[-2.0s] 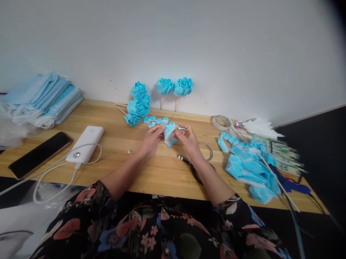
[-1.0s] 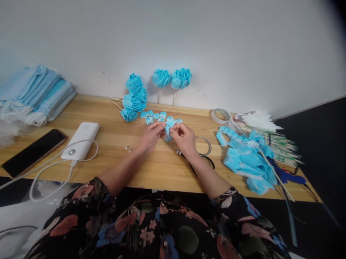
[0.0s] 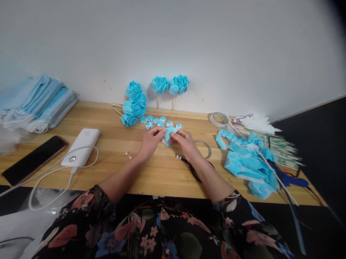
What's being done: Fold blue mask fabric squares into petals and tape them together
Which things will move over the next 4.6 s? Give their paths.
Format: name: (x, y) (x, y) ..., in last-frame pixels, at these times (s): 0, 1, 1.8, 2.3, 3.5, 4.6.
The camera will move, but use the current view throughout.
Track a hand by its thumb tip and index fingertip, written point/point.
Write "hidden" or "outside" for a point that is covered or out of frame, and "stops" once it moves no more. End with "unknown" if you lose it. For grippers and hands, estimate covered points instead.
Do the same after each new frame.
folded blue fabric petal: (170, 133) (168, 132) (164, 128) (166, 127) (168, 129) (169, 133)
right hand: (170, 133)/(171, 136) (171, 136)/(175, 139) (174, 133)/(170, 126) (169, 135)/(167, 135) (169, 134)/(168, 128) (173, 132)/(171, 128)

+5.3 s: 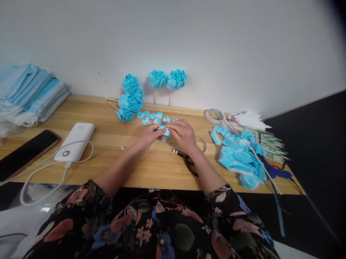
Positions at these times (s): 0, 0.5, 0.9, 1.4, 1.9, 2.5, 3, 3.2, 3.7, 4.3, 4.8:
wooden toothpick: hidden hidden hidden hidden hidden (176, 116) hidden hidden hidden (178, 131) (171, 132)
small white tape piece: (176, 152) (176, 152) (176, 152) (176, 152) (176, 152) (176, 152) (176, 152) (176, 152) (176, 151) (175, 130) (167, 131)
right hand: (170, 128)/(164, 127) (170, 128)/(161, 127) (170, 128)/(162, 126) (171, 125)/(166, 120) (169, 129)/(166, 120) (176, 122)/(173, 114) (182, 150)/(178, 149) (179, 154)/(176, 153) (180, 152)/(178, 154) (180, 133)/(175, 132) (172, 131)/(168, 131)

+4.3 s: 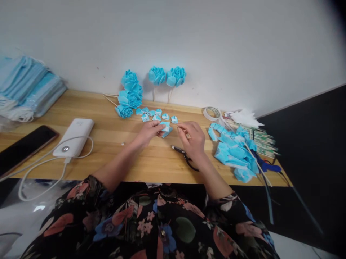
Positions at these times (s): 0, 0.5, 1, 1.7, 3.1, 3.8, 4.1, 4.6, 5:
wooden toothpick: (178, 127) (171, 127) (169, 127) hidden hidden hidden hidden hidden hidden
small white tape piece: (175, 125) (167, 127) hidden hidden hidden hidden hidden hidden hidden
left hand: (166, 125)/(164, 128) (167, 126)/(165, 129) (167, 126)/(165, 128) (167, 125)/(164, 128) (170, 129)/(166, 131) (171, 132)/(167, 133) (173, 133)/(169, 133) (167, 128)/(164, 131) (168, 128)/(165, 132)
right hand: (180, 129)/(175, 128) (172, 127)/(168, 127) (171, 128)/(168, 129) (172, 131)/(166, 128) (171, 131)/(168, 121) (172, 129)/(169, 122) (173, 128)/(169, 121) (177, 148)/(174, 147) (175, 147)/(174, 149)

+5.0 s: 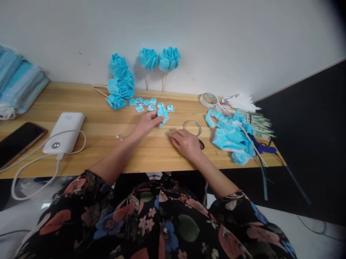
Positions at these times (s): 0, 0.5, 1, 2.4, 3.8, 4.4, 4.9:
folded blue fabric petal: (163, 114) (165, 114) (166, 115) (166, 118) (167, 115) (169, 116) (170, 119)
wooden toothpick: hidden (178, 127) (173, 111) (174, 114) hidden hidden hidden
small white tape piece: (170, 135) (174, 129) (168, 111) hidden hidden hidden hidden
left hand: (164, 117)/(161, 122) (167, 119)/(163, 123) (168, 119)/(165, 125) (165, 118)/(161, 127) (166, 118)/(162, 126) (167, 120)/(163, 122) (169, 122)/(165, 124)
right hand: (172, 136)/(171, 138) (177, 128)/(176, 131) (176, 112)/(170, 111) (176, 114)/(172, 114) (168, 118)/(166, 109) (171, 114)/(168, 108) (172, 114)/(168, 109)

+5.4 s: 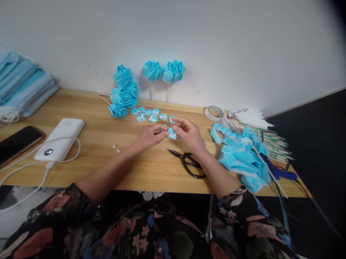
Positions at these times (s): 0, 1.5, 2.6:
folded blue fabric petal: (171, 132) (161, 130) (134, 114)
left hand: (169, 133)/(166, 134) (163, 124)/(159, 127) (133, 117)/(131, 119)
right hand: (171, 127)/(170, 121) (167, 133)/(165, 132) (178, 122)/(172, 119)

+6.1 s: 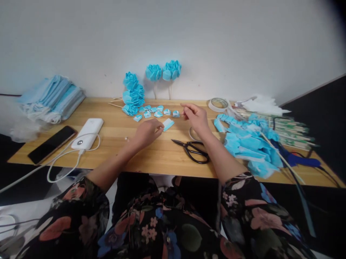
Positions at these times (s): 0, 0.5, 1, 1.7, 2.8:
thin white tape roll: (197, 134) (197, 134) (197, 134) (176, 122) (169, 119)
wooden toothpick: (183, 106) (178, 109) (191, 106) hidden hidden
left hand: (161, 130)/(163, 129) (163, 122)/(163, 126) (166, 129)/(167, 133) (165, 118)/(170, 114) (165, 121)/(168, 124)
right hand: (185, 109)/(180, 106) (181, 114)/(177, 109) (191, 109)/(188, 112) (182, 115)/(185, 122) (178, 115)/(178, 126)

